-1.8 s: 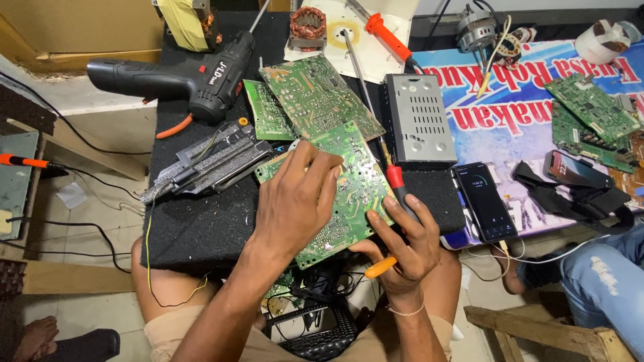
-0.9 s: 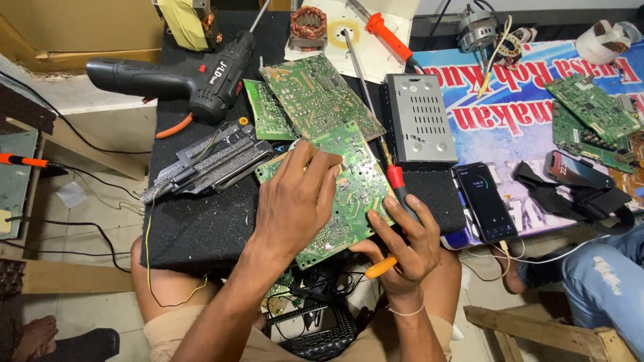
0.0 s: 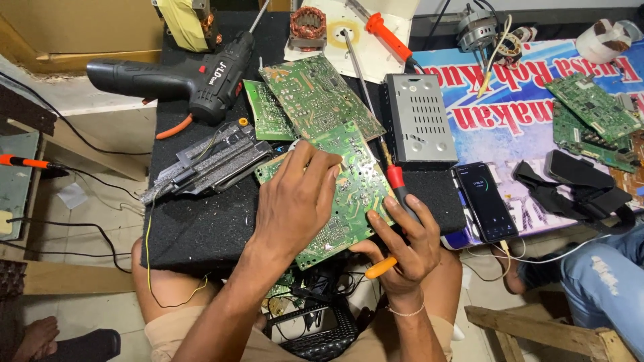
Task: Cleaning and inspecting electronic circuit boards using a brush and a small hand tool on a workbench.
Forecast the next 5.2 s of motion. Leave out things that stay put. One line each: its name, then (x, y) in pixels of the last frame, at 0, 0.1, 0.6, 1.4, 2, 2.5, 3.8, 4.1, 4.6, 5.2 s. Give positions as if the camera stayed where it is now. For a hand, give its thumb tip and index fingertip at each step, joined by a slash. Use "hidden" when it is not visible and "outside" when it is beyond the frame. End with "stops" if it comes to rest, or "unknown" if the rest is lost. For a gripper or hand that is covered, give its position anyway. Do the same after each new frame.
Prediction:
orange-handled brush: (380, 267) (381, 268) (381, 267) (381, 266) (381, 267) (380, 267) (473, 253) (367, 225) (363, 214) (369, 315)
small yellow hand tool: (333, 167) (333, 167) (331, 168) (332, 166) (334, 167) (335, 168) (296, 160) (294, 158) (279, 156) (275, 161)
large green circuit board: (334, 197) (334, 197) (333, 197) (333, 196) (334, 196) (333, 198) (324, 202) (319, 203) stops
left hand: (335, 168)/(339, 165) (335, 168)/(338, 165) (335, 169)/(337, 165) (335, 168)/(338, 165) (336, 169)/(340, 165) (336, 169)/(335, 168) (303, 159)/(303, 156) (296, 160)/(303, 154) (281, 154)/(290, 143) (282, 152)/(284, 147)
right hand: (348, 243)/(370, 213) (348, 243)/(370, 213) (349, 243)/(371, 213) (349, 242)/(370, 212) (348, 242)/(371, 213) (355, 244)/(370, 215) (465, 210)/(442, 225) (329, 206)/(326, 199) (337, 197)/(324, 191) (358, 303)/(337, 325)

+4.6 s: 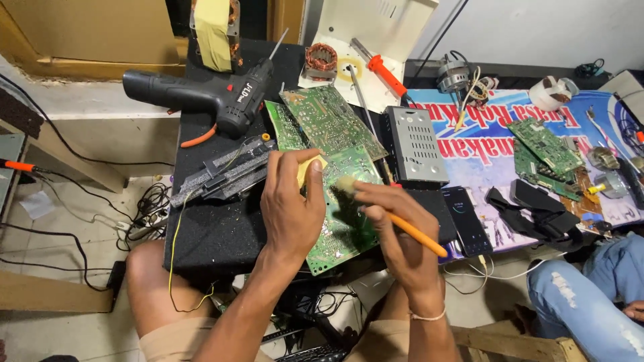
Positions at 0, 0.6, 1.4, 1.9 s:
orange-handled brush: (390, 216) (367, 323) (341, 333) (349, 320)
right hand: (368, 201)/(356, 196) (357, 311)/(336, 334) (326, 326)/(326, 338) (336, 314)/(331, 341)

